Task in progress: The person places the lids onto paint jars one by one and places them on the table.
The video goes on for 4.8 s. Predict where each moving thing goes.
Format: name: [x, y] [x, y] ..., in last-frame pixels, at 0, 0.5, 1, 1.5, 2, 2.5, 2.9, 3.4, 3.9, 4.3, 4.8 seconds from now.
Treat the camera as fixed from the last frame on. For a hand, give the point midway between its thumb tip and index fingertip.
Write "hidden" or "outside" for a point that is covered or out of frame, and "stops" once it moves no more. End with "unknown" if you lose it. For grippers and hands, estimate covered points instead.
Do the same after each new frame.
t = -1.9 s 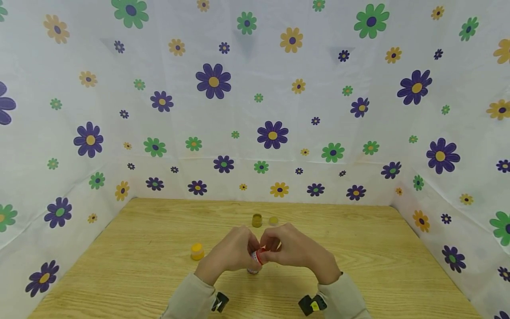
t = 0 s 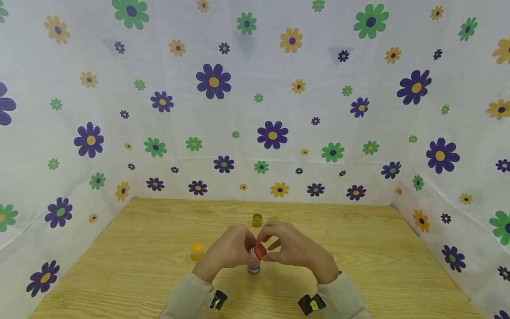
red paint jar: [254, 254] [254, 254] [255, 254] [256, 256] [253, 249] [244, 243] [233, 245] [231, 245] [229, 249] stops
red-tinted jar lid: [261, 251] [261, 251] [261, 252] [262, 253] [258, 245] [247, 238] [235, 240] [233, 241] [228, 241] stops
left hand: [251, 253] [251, 253] [252, 254] [253, 255] [249, 247] [241, 238] [229, 241] [227, 239] [235, 221] [246, 216] [250, 216]
right hand: [251, 247] [251, 248] [252, 248] [254, 249] [250, 240] [257, 237] [261, 237] [267, 241] [269, 238] [271, 237] [274, 232]

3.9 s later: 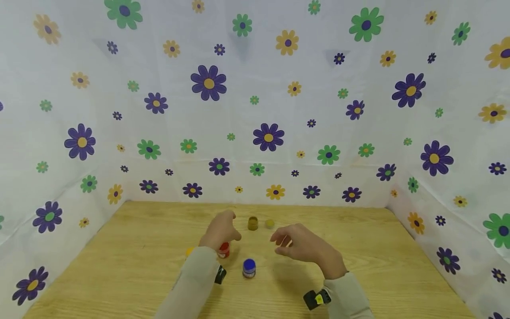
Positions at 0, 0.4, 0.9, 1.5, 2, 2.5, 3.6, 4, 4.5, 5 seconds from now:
ochre paint jar: [253, 223] [253, 223] [252, 222] [247, 224] [247, 237] [250, 246] [255, 255] stops
ochre-tinted jar lid: [269, 223] [269, 223] [269, 223] [269, 223] [271, 229] [267, 233] [261, 252] stops
left hand: [231, 224] [241, 219] [246, 219] [242, 225] [243, 236] [247, 245] [252, 255] stops
right hand: [265, 241] [267, 240] [270, 235] [262, 216] [263, 226] [255, 232] [250, 248] stops

